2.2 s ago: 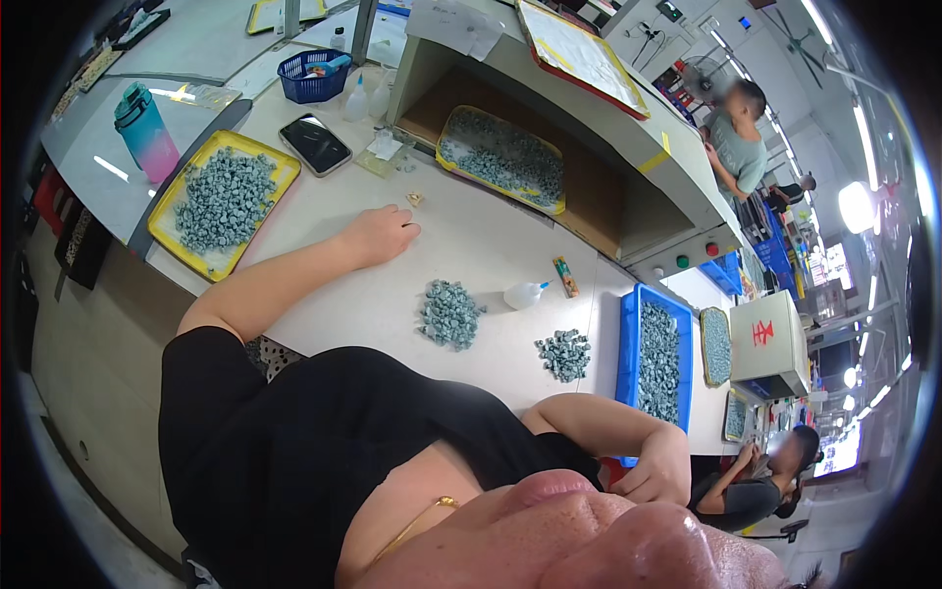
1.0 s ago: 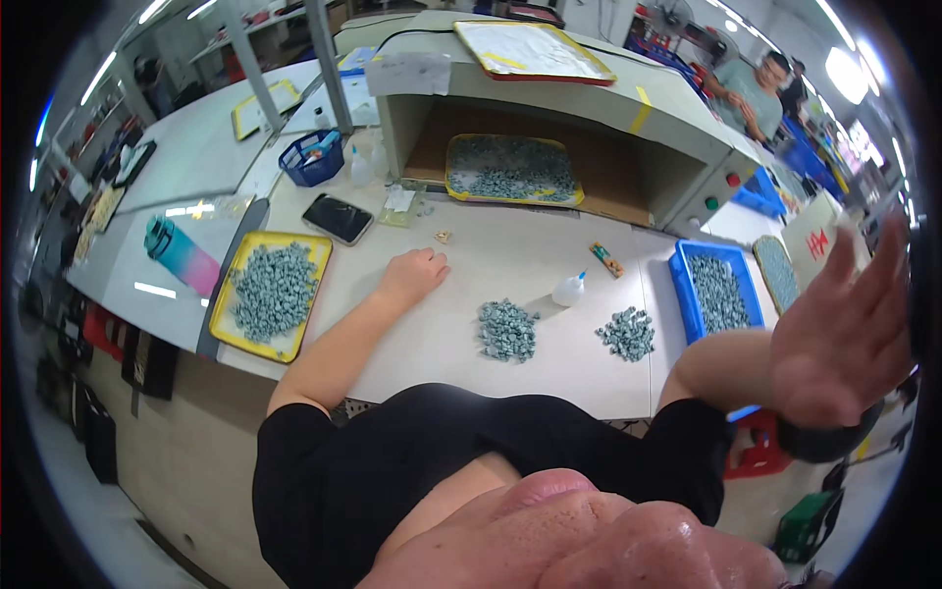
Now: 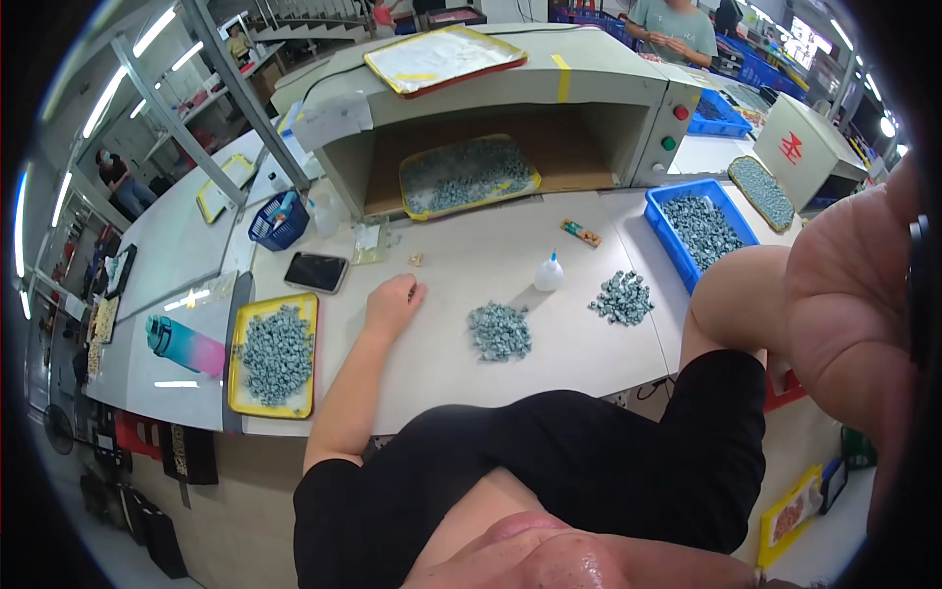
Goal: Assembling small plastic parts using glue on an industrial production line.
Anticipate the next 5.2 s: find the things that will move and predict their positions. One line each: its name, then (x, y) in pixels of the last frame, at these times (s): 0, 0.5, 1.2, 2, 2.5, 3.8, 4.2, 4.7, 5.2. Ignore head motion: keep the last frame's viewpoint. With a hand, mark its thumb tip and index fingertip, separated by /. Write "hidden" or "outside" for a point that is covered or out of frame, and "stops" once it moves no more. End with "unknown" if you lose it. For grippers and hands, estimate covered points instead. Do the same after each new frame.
handful of small grey-green plastic parts: hidden hidden hidden hidden hidden (405, 295) (417, 298) (428, 304) hidden
left hand: (423, 291)/(412, 296) (425, 292)/(414, 295) (420, 286)/(410, 289) (419, 287)/(408, 291) (412, 282)/(402, 289) (400, 273)/(406, 275) (412, 278)/(423, 281) (423, 276)/(434, 274) (411, 266)/(421, 275)
right hand: (844, 169)/(889, 154) (757, 197)/(797, 202) (552, 281)/(534, 270) (546, 288)/(529, 276) (548, 286)/(528, 274) (552, 285)/(532, 277) (563, 274)/(545, 261) (560, 279)/(543, 271) (558, 278)/(544, 273)

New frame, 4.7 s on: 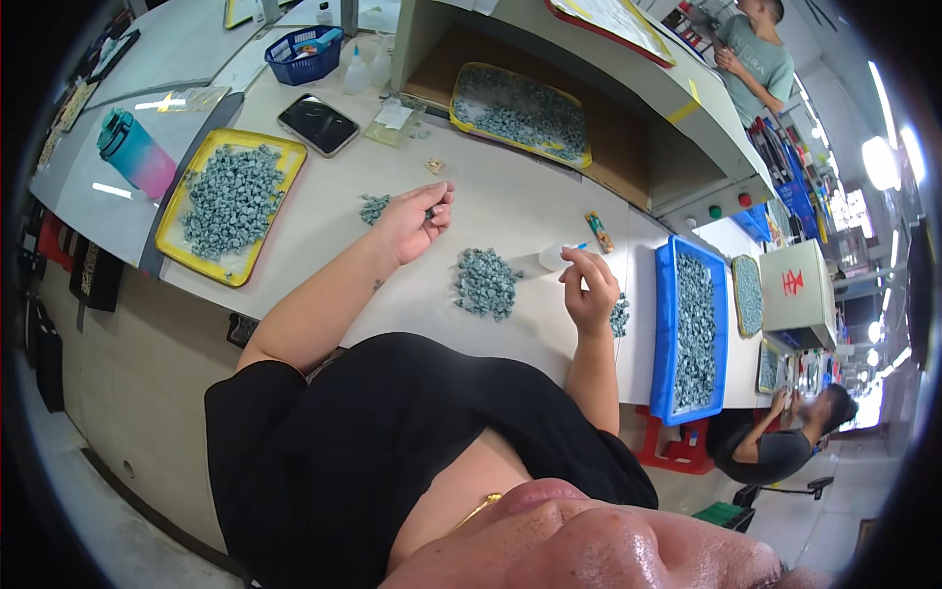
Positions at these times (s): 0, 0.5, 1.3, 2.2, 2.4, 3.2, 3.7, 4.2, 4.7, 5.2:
handful of small grey-green plastic parts: (430, 215) hidden hidden hidden hidden hidden hidden hidden (453, 251) (436, 228)
left hand: (441, 185)/(451, 188) (435, 168)/(441, 183) (391, 141)/(390, 137) (451, 163)/(454, 179) (464, 193)/(472, 203) (449, 187)/(459, 198) (453, 195)/(463, 202) (451, 201)/(455, 211) (466, 215)/(471, 227) (449, 189)/(451, 206)
right hand: (574, 266)/(568, 251) (573, 264)/(565, 252) (567, 260)/(555, 251) (590, 261)/(583, 247) (614, 256)/(611, 239) (613, 251)/(603, 247) (568, 276)/(597, 237) (545, 266)/(559, 248) (552, 251)/(570, 236) (550, 256)/(573, 235)

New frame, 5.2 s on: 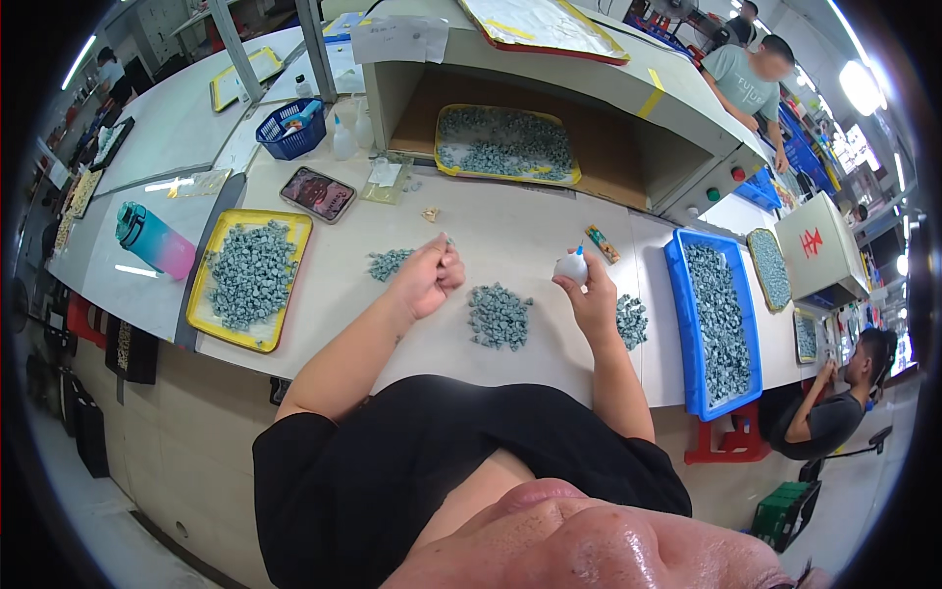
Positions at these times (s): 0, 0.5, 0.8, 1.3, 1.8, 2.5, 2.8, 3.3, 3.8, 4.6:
white glue bottle with blue nozzle: (571, 268) (571, 270) (574, 268) (564, 270) (565, 271) (546, 272) (544, 271) (544, 273) (582, 252) (555, 261)
handful of small grey-green plastic parts: (440, 274) (429, 259) (438, 271) (456, 292) (466, 300) (472, 296) (472, 297) stops
left hand: (445, 236)/(450, 251) (428, 229)/(434, 242) (418, 227)/(425, 238) (460, 259)/(467, 270) (475, 270)/(475, 278) (480, 269)/(482, 282) (481, 270)/(481, 283) (484, 270)/(483, 285) (485, 273)/(485, 287) (483, 278)/(483, 289)
right hand: (553, 279)/(572, 253) (556, 280)/(573, 253) (554, 278)/(574, 252) (550, 279)/(566, 251) (549, 279)/(565, 255) (554, 281)/(555, 259) (560, 277)/(554, 257) (564, 277)/(550, 259) (569, 262)/(583, 242) (617, 295)/(612, 291)

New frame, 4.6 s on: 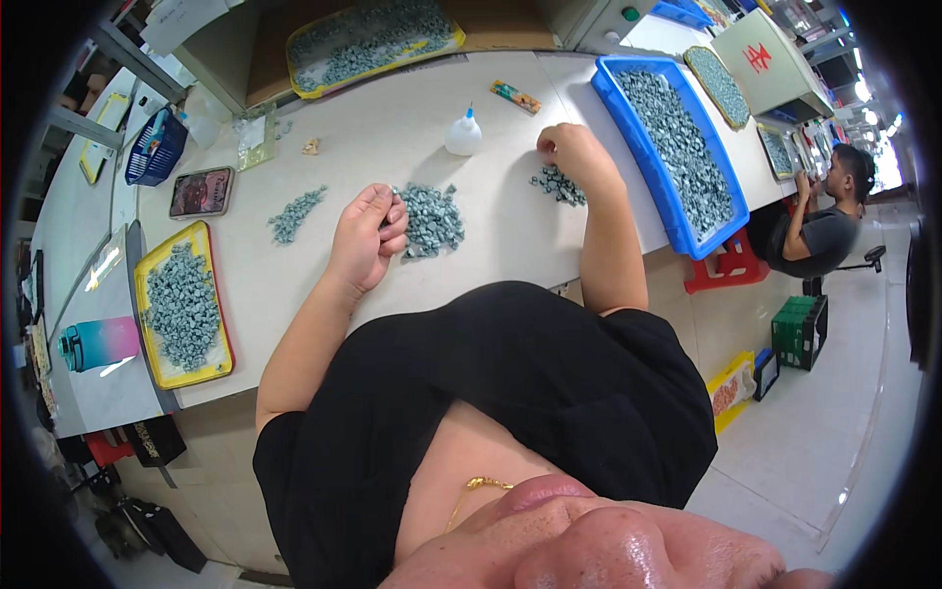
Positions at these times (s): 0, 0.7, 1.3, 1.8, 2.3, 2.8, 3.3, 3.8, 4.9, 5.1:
white glue bottle with blue nozzle: (464, 135) (464, 135) (464, 135) (464, 135) (464, 135) (464, 135) (460, 138) (452, 155) (457, 155) (444, 159)
handful of small grey-green plastic parts: (386, 222) (394, 228) (385, 226) (391, 224) (395, 228) (389, 222) (384, 216) (380, 225) (382, 220) (365, 229)
small grey-green plastic part: hidden (433, 196) (413, 205) (409, 184) (406, 190) hidden hidden hidden hidden hidden
left hand: (387, 189)/(391, 200) (397, 191)/(403, 205) (386, 188)/(393, 200) (395, 187)/(404, 200) (396, 190)/(405, 206) (402, 192)/(407, 208) (386, 190)/(399, 187) (385, 185)/(398, 181) (387, 185)/(397, 177) (362, 185)/(372, 189)
right hand: (553, 147)/(546, 144) (439, 188)/(445, 181) (424, 211)/(416, 197) (426, 193)/(417, 179) (427, 205)/(414, 190) (452, 163)/(450, 152) (451, 152)/(463, 123) (442, 172)/(441, 140) (447, 174)/(447, 140) (436, 178)/(433, 144)

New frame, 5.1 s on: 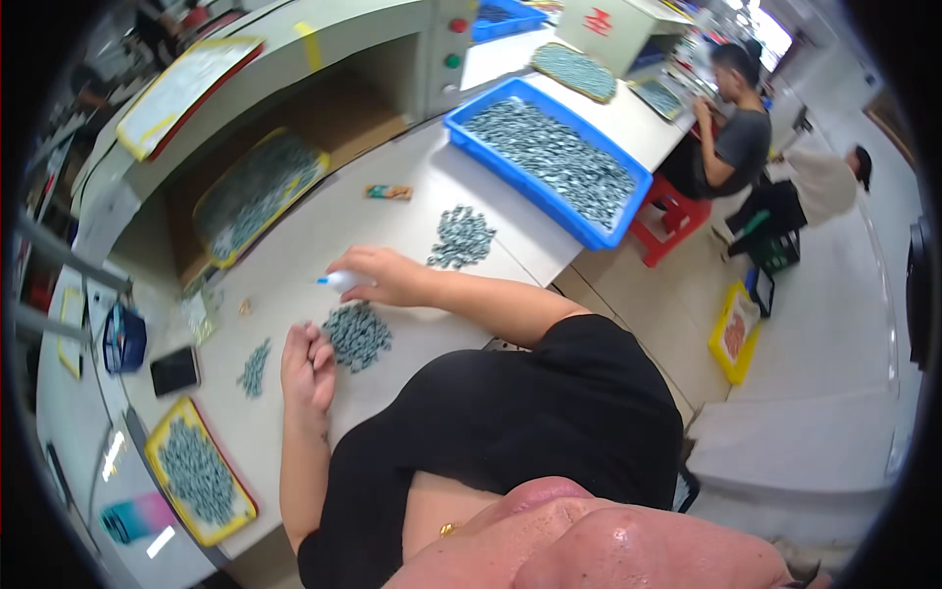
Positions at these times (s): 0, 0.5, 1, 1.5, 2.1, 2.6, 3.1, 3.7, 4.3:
white glue bottle with blue nozzle: (346, 280) (337, 276) (343, 265) (348, 262) (349, 277) (343, 281) (361, 237) (351, 254) (351, 254)
small grey-green plastic part: hidden hidden hidden hidden hidden hidden hidden (441, 216) (381, 238)
left hand: (296, 326)/(305, 325) (295, 328)/(305, 328) (298, 325)/(308, 327) (314, 325)/(316, 329) (315, 320)/(325, 320) stops
right hand: (349, 297)/(333, 271) (343, 295)/(329, 264) (346, 284)/(335, 252) (361, 271)/(346, 246) (368, 263)/(344, 260) (368, 264)/(340, 264) (362, 251)/(360, 225) (439, 214)/(435, 206) (387, 234)/(380, 229)

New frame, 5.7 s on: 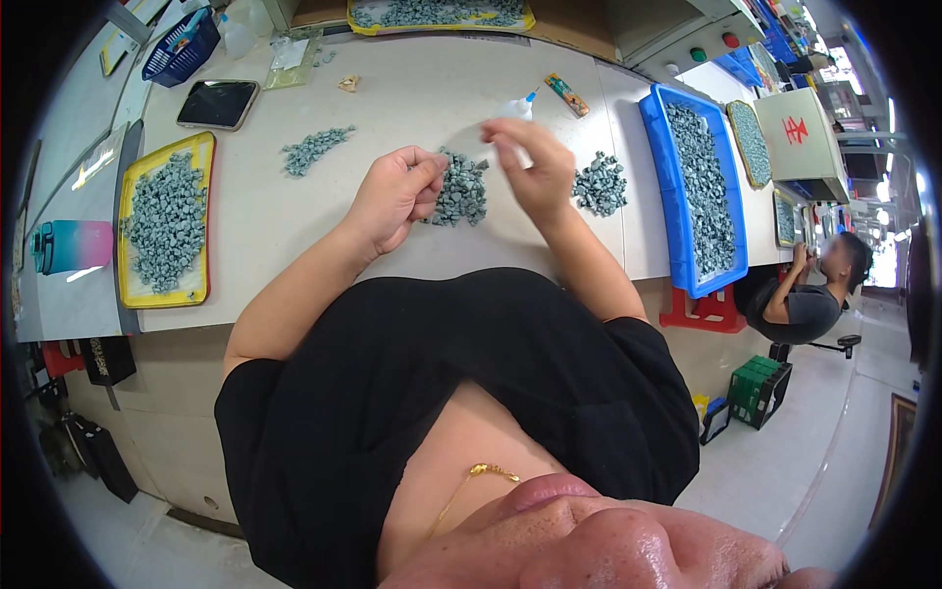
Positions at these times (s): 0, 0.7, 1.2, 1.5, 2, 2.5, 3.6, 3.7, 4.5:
white glue bottle with blue nozzle: (517, 112) (502, 127) (502, 128) (505, 125) (511, 122) (519, 126) (498, 138) (497, 139) (522, 114)
handful of small grey-green plastic parts: hidden (421, 175) (412, 183) (409, 185) (405, 181) (405, 189) (410, 181) stops
left hand: (439, 154)/(438, 168) (430, 152)/(444, 157) (429, 148)/(446, 141) (426, 149)/(438, 138) (419, 139)/(423, 145) (421, 144)/(423, 154) (424, 140)/(424, 160) stops
right hand: (493, 139)/(490, 127) (495, 129)/(498, 106) (491, 136)/(496, 105) (488, 139)/(506, 102) (491, 138)/(506, 107) (500, 141)/(516, 108) (521, 141)/(500, 121) (522, 142)/(500, 123) (510, 124)/(525, 101)

